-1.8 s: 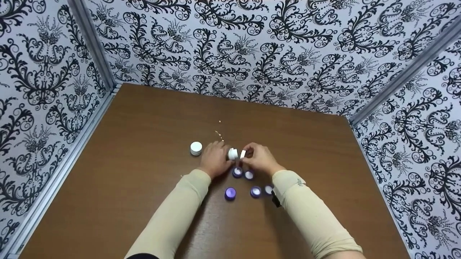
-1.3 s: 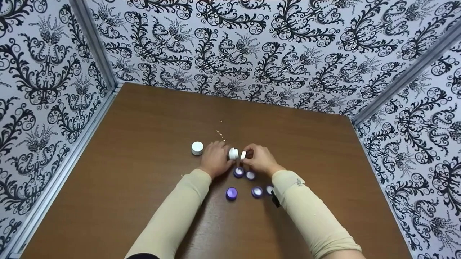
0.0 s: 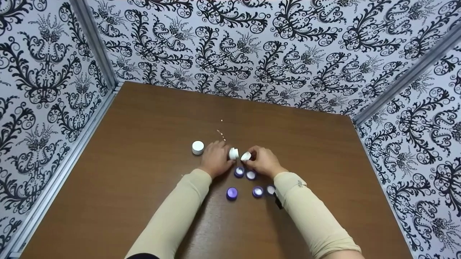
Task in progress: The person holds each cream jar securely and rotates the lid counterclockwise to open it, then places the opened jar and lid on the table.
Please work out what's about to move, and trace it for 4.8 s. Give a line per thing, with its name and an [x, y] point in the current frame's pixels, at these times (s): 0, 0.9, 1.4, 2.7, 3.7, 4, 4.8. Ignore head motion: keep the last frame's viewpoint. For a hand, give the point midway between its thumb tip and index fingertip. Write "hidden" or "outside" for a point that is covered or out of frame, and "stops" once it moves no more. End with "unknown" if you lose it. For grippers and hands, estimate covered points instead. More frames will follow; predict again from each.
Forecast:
left hand: [234, 157] [233, 158] [233, 160] [232, 162] [233, 160] [233, 160] [222, 150]

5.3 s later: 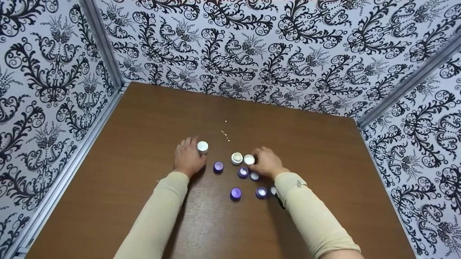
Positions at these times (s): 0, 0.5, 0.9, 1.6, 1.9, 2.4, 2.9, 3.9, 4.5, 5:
white cream jar: [202, 150] [202, 151] [202, 150] [202, 149] [202, 149] [204, 150] [211, 152] stops
white jar lid: [202, 146] [203, 146] [202, 145] [204, 145] [205, 145] [208, 145] [214, 147] [217, 150] stops
left hand: [203, 147] [203, 153] [204, 152] [203, 149] [204, 150] [207, 151] [213, 153] [215, 156] stops
right hand: [252, 164] [252, 164] [252, 164] [252, 164] [251, 163] [248, 154] [219, 151] stops

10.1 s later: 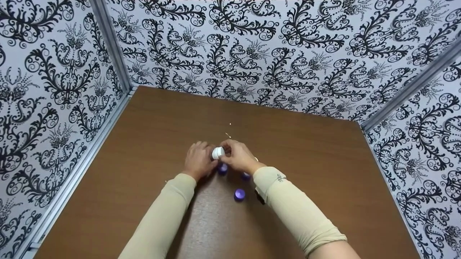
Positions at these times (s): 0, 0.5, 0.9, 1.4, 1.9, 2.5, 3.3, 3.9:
left hand: [217, 157] [217, 157] [217, 157] [216, 158] [215, 157] [213, 158] [210, 158] [208, 159]

